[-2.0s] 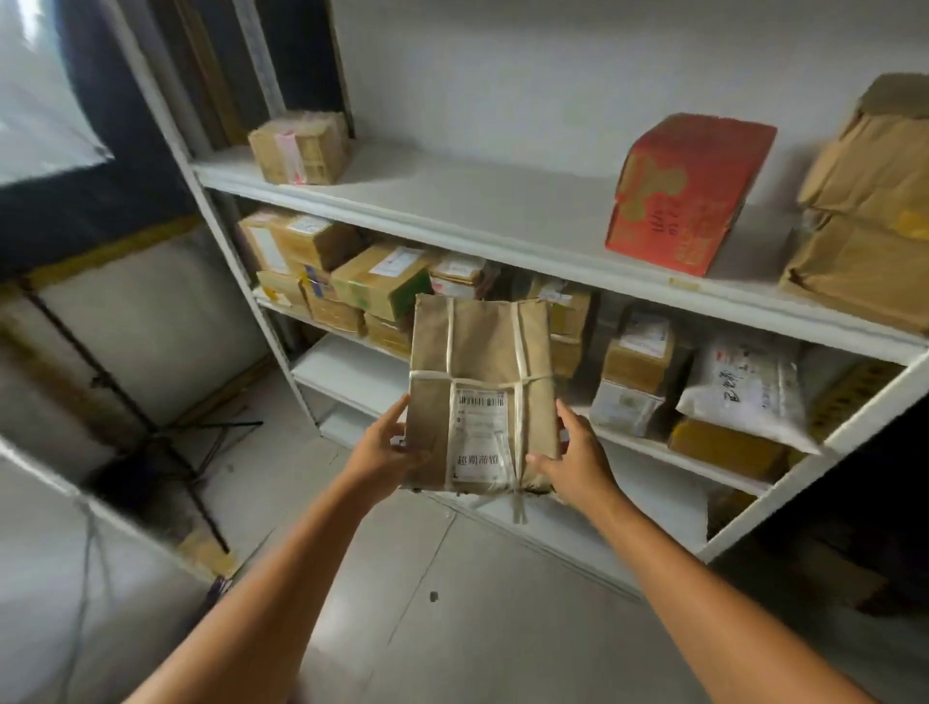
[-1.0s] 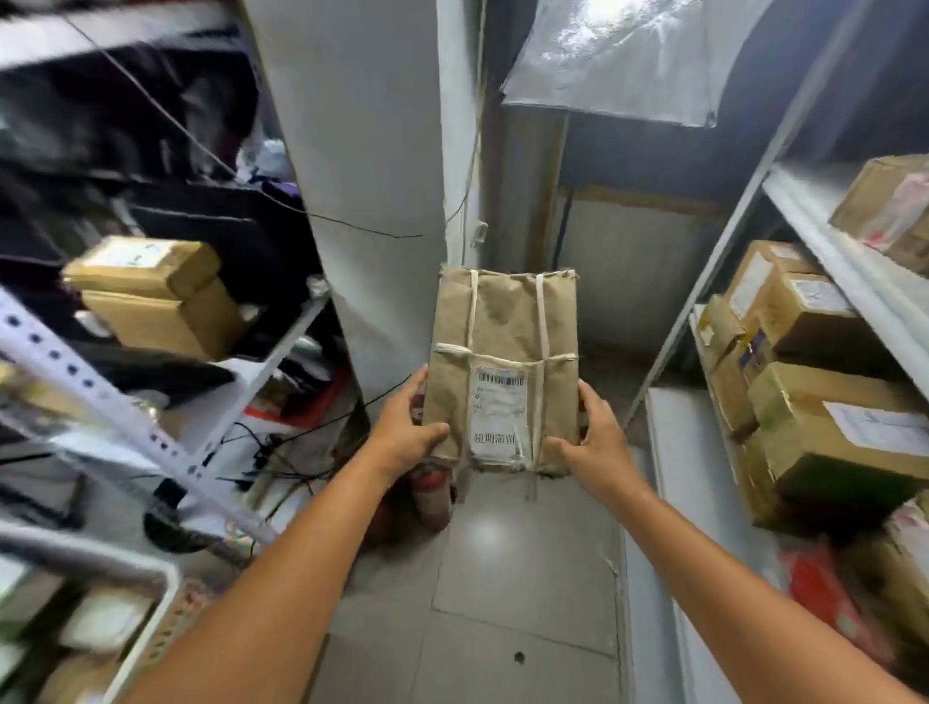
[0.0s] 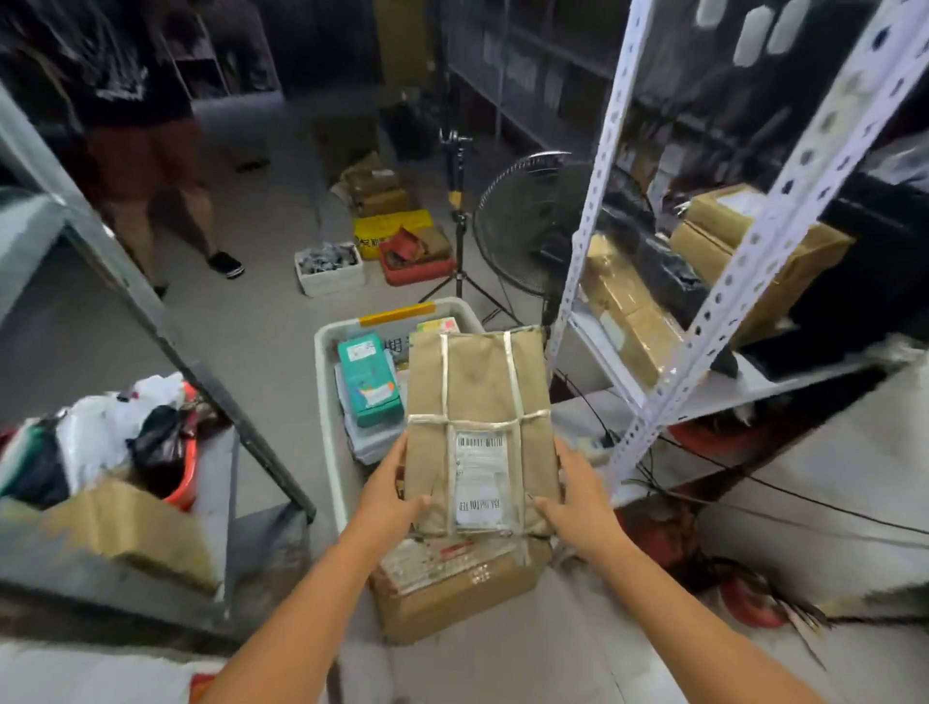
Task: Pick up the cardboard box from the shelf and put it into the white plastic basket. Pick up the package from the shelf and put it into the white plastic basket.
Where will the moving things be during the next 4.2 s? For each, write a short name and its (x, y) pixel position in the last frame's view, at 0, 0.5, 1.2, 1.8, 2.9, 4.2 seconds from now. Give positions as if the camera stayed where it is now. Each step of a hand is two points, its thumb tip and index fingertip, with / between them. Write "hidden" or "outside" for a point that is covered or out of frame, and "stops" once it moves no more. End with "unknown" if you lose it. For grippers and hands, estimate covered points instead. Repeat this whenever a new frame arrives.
brown cardboard box tied with straps: (479, 433) (448, 427) (459, 452) stops
left hand: (429, 502)/(409, 432) (423, 480)/(411, 426) (441, 497)/(422, 460) (429, 461)/(424, 446) outside unknown
right hand: (532, 501)/(540, 431) (489, 455)/(486, 416) (502, 468)/(496, 438) (498, 442)/(502, 443) outside unknown

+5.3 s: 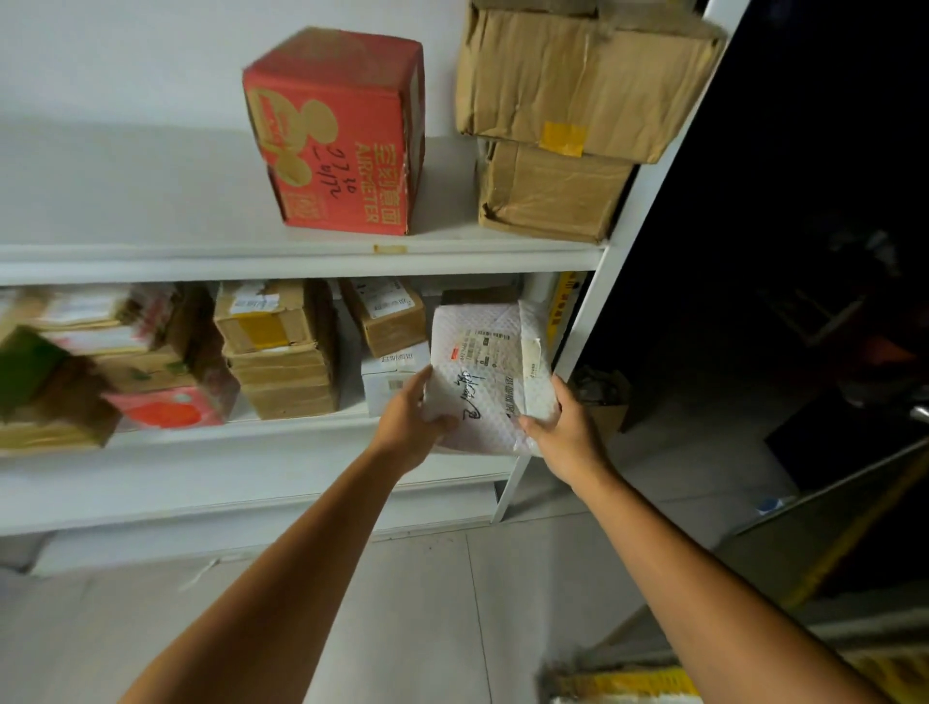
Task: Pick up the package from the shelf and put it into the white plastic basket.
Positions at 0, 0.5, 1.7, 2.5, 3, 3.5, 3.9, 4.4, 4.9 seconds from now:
white bubble mailer package: (489, 377) (452, 407) outside hidden hidden outside outside outside outside
left hand: (455, 425)/(430, 370) (435, 464)/(386, 411) outside unknown
right hand: (516, 418)/(548, 376) (496, 456)/(519, 391) outside unknown

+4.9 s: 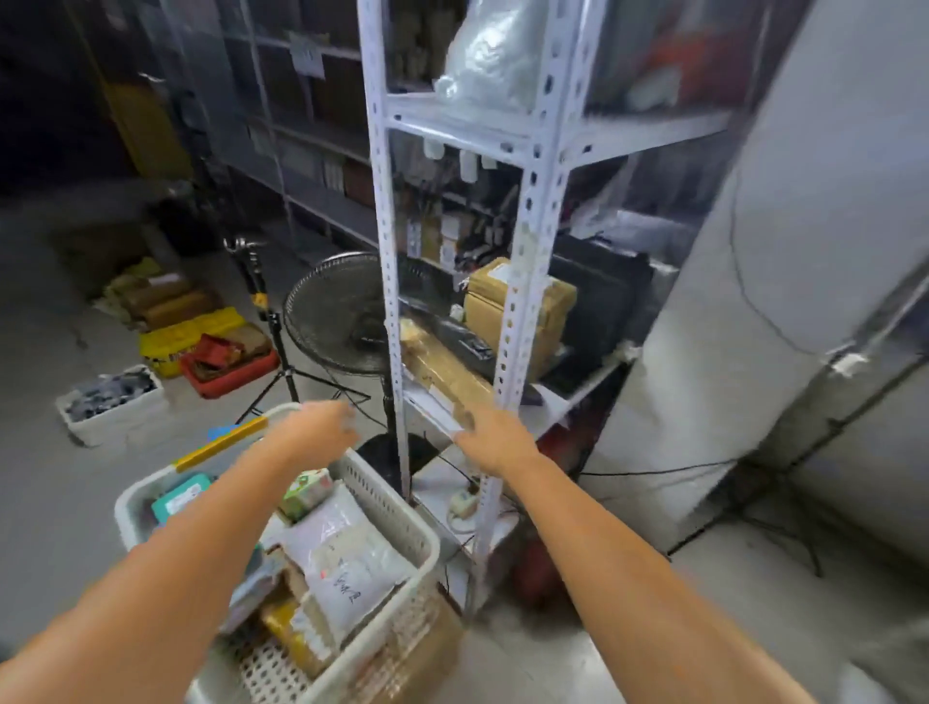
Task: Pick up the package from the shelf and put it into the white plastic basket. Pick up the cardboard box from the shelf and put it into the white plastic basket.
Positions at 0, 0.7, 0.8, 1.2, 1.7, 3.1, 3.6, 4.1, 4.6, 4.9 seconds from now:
left hand: (353, 430)/(351, 419) outside outside outside unknown
right hand: (456, 428)/(466, 418) outside outside unknown

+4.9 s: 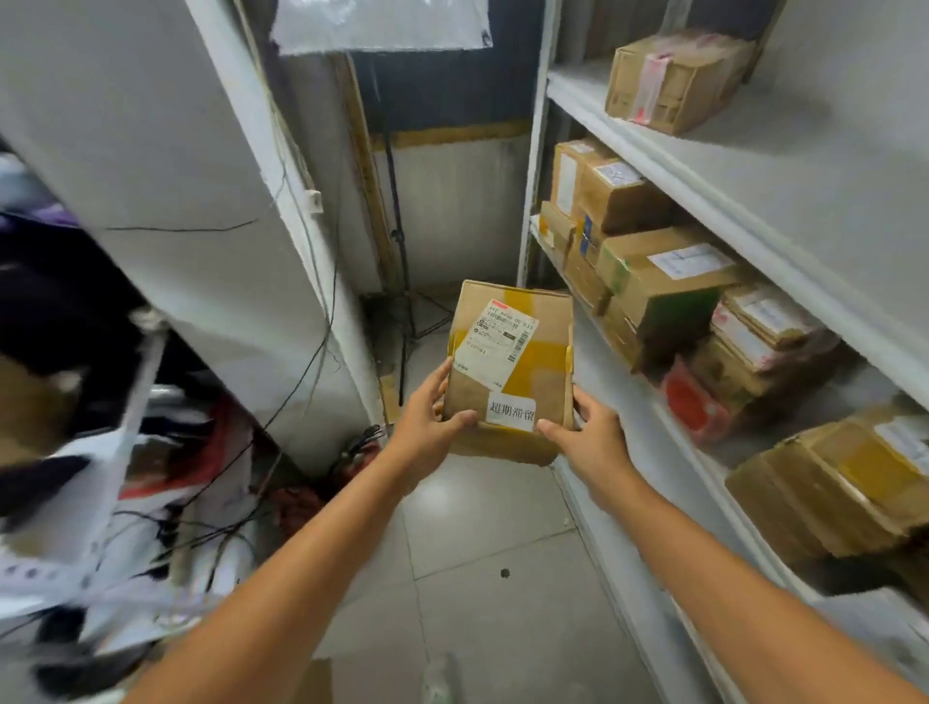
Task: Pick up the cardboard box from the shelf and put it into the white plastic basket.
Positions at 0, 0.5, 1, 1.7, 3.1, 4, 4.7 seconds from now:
cardboard box with yellow tape: (509, 370) (358, 466) outside outside outside outside outside
left hand: (481, 413)/(456, 355) (353, 540)/(294, 498) outside outside outside outside outside
right hand: (535, 419)/(551, 381) (414, 488)/(398, 427) outside outside outside outside outside

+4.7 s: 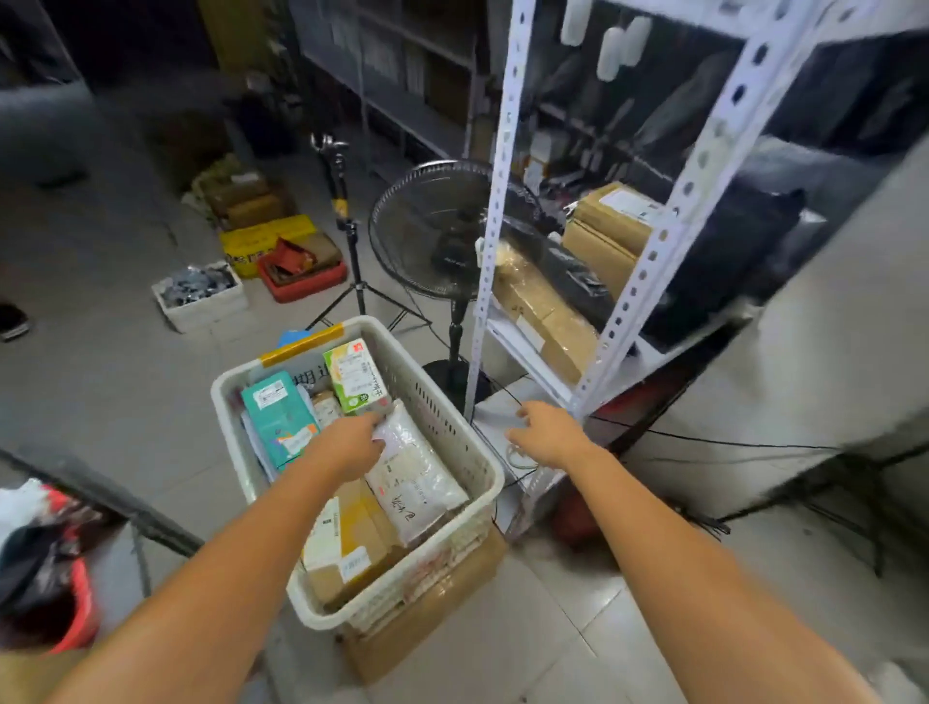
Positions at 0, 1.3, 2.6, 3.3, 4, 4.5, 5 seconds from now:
small brown box with white label: hidden hidden hidden hidden outside (771, 581) (425, 461)
left hand: (381, 438)/(381, 418) outside unknown
right hand: (505, 429)/(518, 418) outside unknown

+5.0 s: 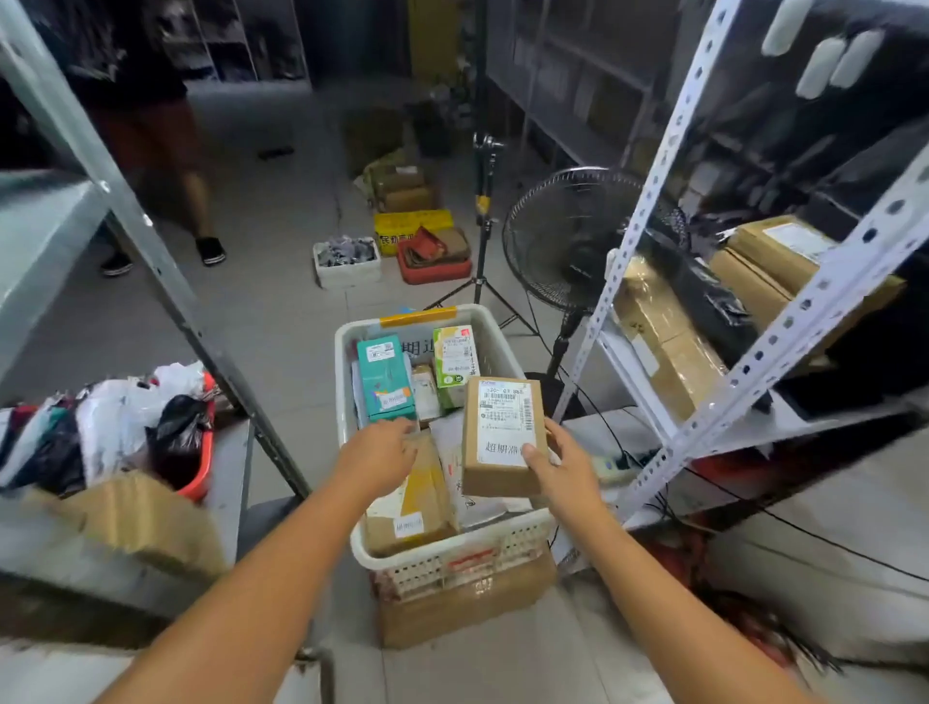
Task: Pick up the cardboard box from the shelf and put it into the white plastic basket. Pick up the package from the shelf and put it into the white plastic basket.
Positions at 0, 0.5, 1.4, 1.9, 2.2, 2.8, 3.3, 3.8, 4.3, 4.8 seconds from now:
small brown box with white label: (504, 435) (460, 339) (453, 330) (455, 314) (455, 314) hidden hidden hidden hidden hidden
left hand: (413, 443)/(412, 421) (404, 381)/(397, 369) (398, 379)/(394, 367) (430, 335)/(430, 323) (493, 335)/(493, 323) outside outside unknown
right hand: (525, 445)/(532, 414) (474, 345)/(479, 330) (466, 335)/(470, 324) (510, 322)/(523, 318) (591, 367)/(600, 363) outside unknown

